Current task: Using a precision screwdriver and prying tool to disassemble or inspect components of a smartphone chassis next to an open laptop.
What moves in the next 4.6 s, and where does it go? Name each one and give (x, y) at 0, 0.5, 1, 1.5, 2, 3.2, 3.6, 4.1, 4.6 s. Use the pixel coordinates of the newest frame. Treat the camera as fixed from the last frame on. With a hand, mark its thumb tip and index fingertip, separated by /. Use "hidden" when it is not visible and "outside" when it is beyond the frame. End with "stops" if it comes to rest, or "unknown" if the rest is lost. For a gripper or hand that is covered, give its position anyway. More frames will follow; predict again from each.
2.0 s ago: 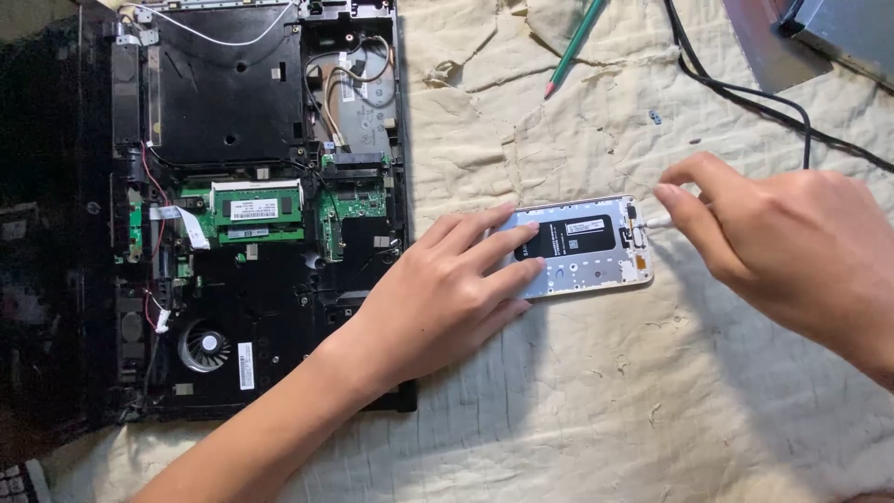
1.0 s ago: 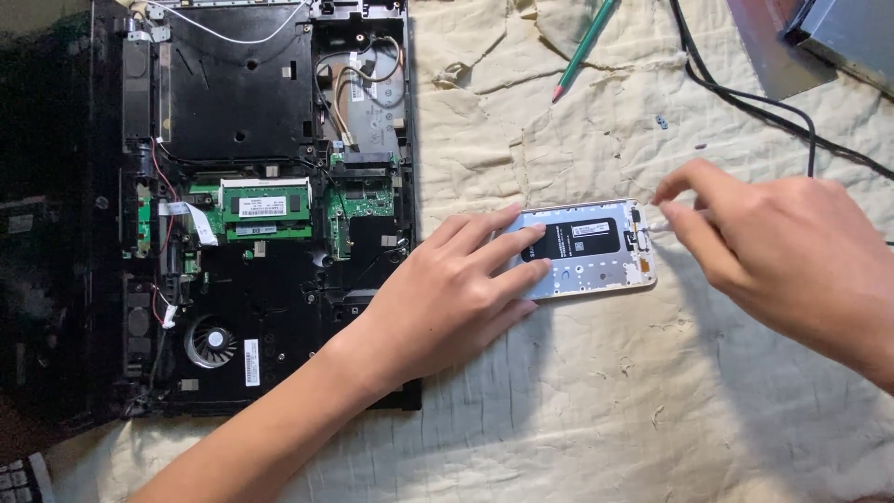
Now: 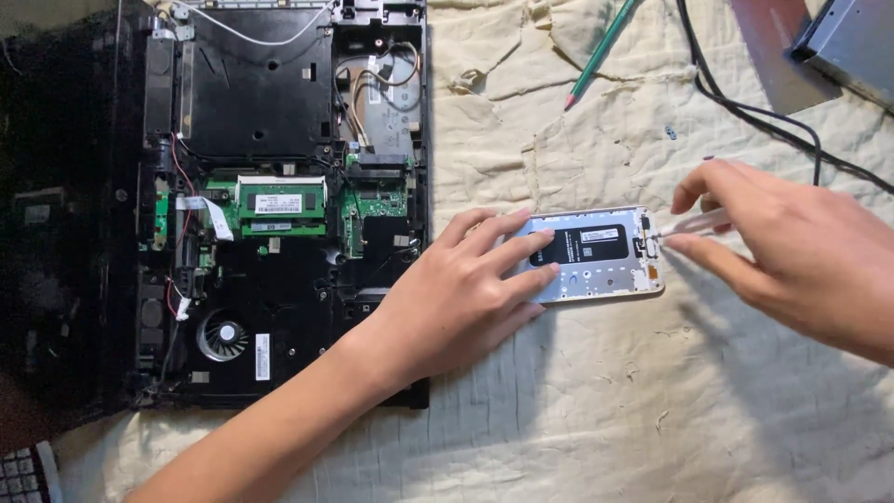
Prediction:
white precision screwdriver: (698, 224) (701, 218) (683, 238) (702, 215) (689, 230) (693, 222) (709, 230) (874, 284) (767, 218)
left hand: (541, 304)/(550, 274) (545, 304)/(554, 274) (545, 306)/(554, 271) (546, 308)/(553, 270) (543, 309)/(552, 271) (541, 317)/(545, 269) (541, 319)/(546, 271) (537, 326)/(553, 236) (534, 327)/(539, 236)
right hand: (673, 243)/(688, 217) (673, 209)/(673, 225) (677, 247)/(692, 241) (669, 213)/(682, 232) (669, 244)/(672, 242) (663, 232)/(670, 243) (668, 232)/(676, 244) (838, 257)/(832, 248) (725, 214)/(731, 164)

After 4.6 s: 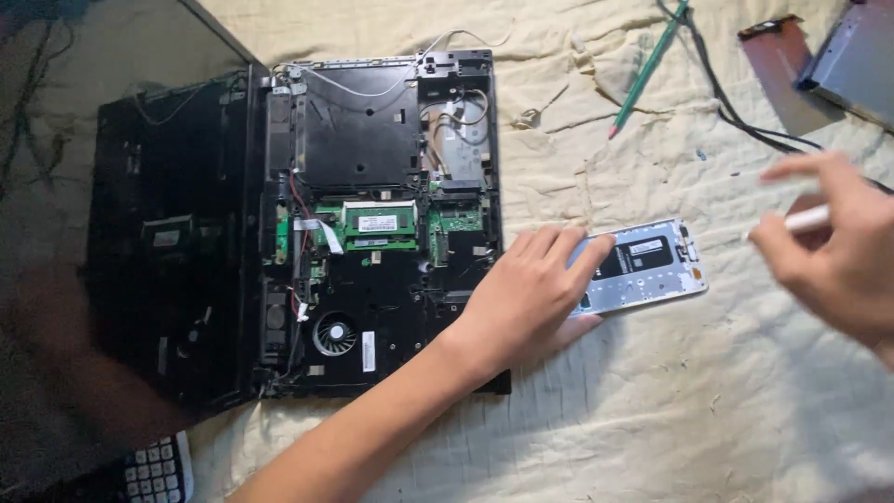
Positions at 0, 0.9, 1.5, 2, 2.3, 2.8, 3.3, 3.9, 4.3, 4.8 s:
white precision screwdriver: (802, 221) (769, 154) (755, 153) (761, 154) (759, 154) (742, 157) (770, 206) (729, 300) (717, 306) (729, 311)
opened Samsung smartphone chassis: (624, 270) (630, 252) stops
left hand: (600, 322)/(606, 242) (700, 362)/(684, 275) (677, 376)/(660, 286) (678, 374)/(659, 286) (679, 373)/(661, 285) (676, 374)/(660, 284) (681, 334)/(677, 303) (676, 332)/(664, 310) (658, 317)/(649, 321) (647, 308)/(644, 291)
right hand: (765, 219)/(766, 177) (749, 144)/(749, 141) (737, 149)/(733, 145) (739, 149)/(739, 149) (738, 151)/(738, 150) (725, 152)/(728, 153) (753, 205)/(748, 197) (717, 295)/(709, 288) (707, 303)/(699, 296) (716, 306)/(712, 299)

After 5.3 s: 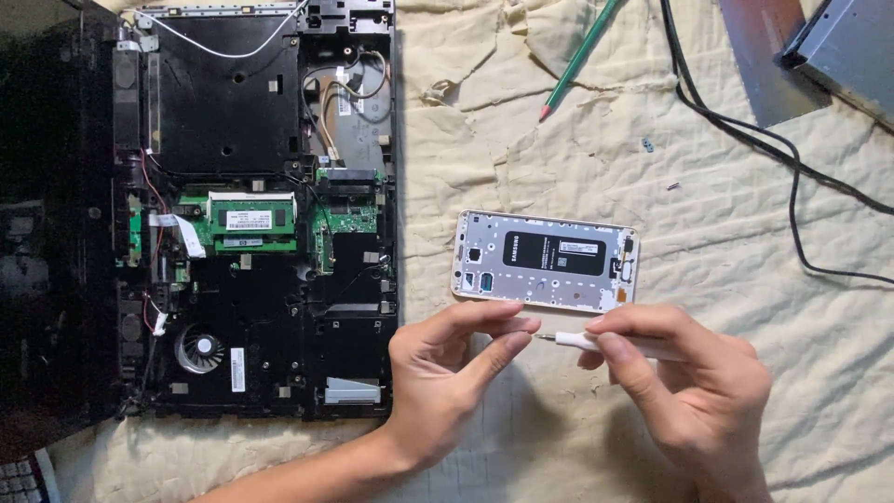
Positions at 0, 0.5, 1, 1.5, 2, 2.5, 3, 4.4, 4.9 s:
white precision screwdriver: (615, 345) (607, 343) (610, 339) (614, 339) (615, 341) (619, 343) (619, 344) (707, 310) (711, 319)
left hand: (526, 342)/(519, 310) (530, 347)/(527, 327) (532, 356)/(524, 314) (528, 343)/(524, 316) (536, 347)/(531, 322) (538, 348)/(531, 326) (542, 355)/(537, 338) (617, 492)/(653, 463) (590, 492)/(647, 464)
right hand: (608, 339)/(597, 330) (598, 334)/(586, 333) (602, 329)/(590, 329) (607, 330)/(595, 327) (605, 331)/(593, 328) (609, 336)/(597, 330) (604, 338)/(590, 329) (696, 286)/(708, 273) (695, 299)/(705, 272)

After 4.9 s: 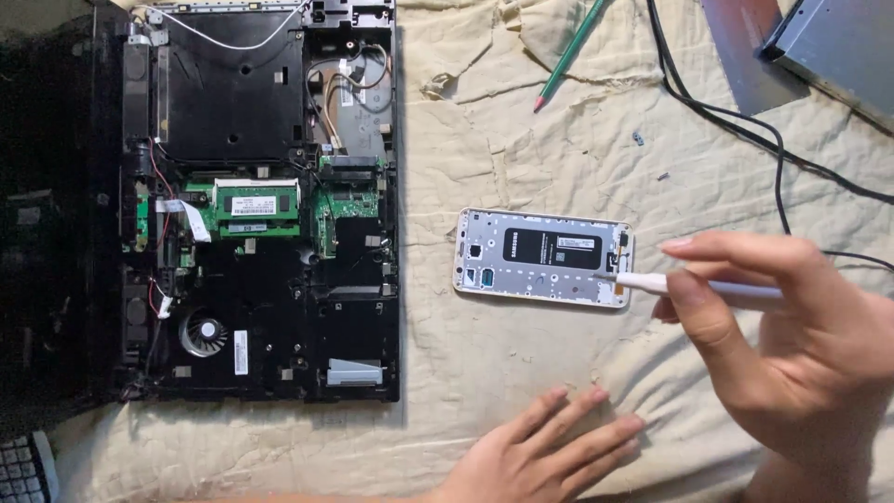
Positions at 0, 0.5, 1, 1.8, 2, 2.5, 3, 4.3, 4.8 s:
white precision screwdriver: (694, 289) (627, 259) (609, 260) (598, 268) (587, 269) (571, 267) (576, 271) (598, 282) (584, 280)
left hand: (585, 476)/(640, 446) (618, 451)/(597, 366) (577, 394)/(570, 297) (576, 394)/(569, 297) (576, 392)/(570, 297) (575, 393)/(569, 297) stops
right hand: (679, 270)/(688, 245) (602, 265)/(593, 214) (588, 264)/(574, 228) (569, 270)/(569, 243) (569, 273)/(566, 245) (575, 277)/(561, 258) (567, 276)/(570, 251) (570, 272)/(588, 258) (568, 279)/(567, 260)

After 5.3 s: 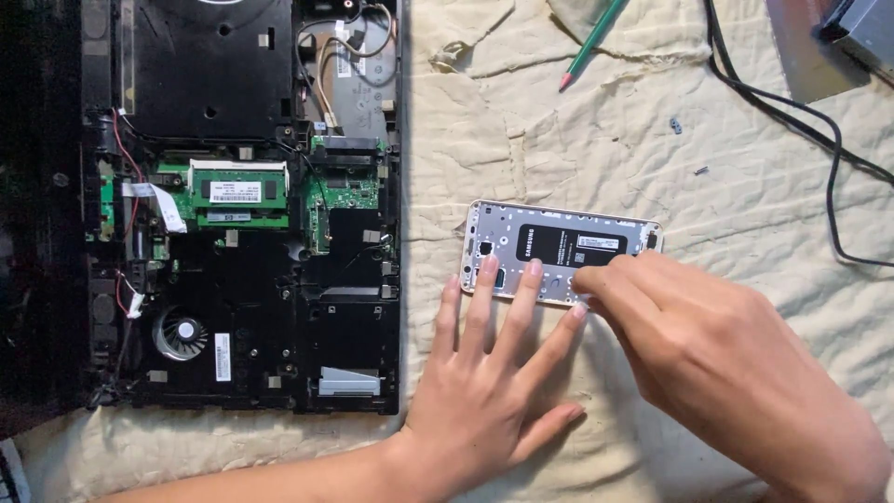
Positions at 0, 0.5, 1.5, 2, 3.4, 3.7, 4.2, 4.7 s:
white precision screwdriver: (578, 289) (608, 291) (577, 293) (603, 286) (614, 289) (580, 285) (576, 288) (572, 290)
left hand: (588, 408)/(583, 310) (588, 409)/(582, 311) (589, 408)/(582, 310) (588, 411)/(584, 310) (580, 411)/(574, 312) (577, 407)/(573, 309) stops
right hand: (631, 310)/(586, 300) (598, 307)/(601, 286) (631, 315)/(627, 336) (589, 308)/(598, 289) (584, 281)/(600, 294) (642, 314)/(614, 316) (611, 290)/(613, 318) (583, 300)/(602, 304)

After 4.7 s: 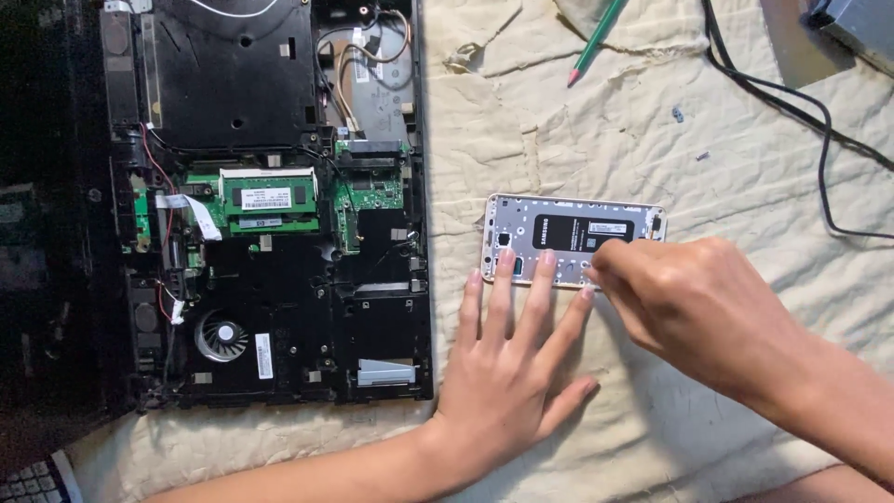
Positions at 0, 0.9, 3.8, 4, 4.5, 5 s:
white precision screwdriver: (592, 272) (590, 263) hidden (696, 380) (729, 136) (711, 135)
left hand: (600, 380)/(591, 289) (601, 376)/(589, 290) (614, 380)/(605, 285) (613, 382)/(605, 286) (611, 383)/(602, 287) (615, 372)/(607, 276)
right hand: (603, 281)/(622, 284) (641, 275)/(639, 302) unknown

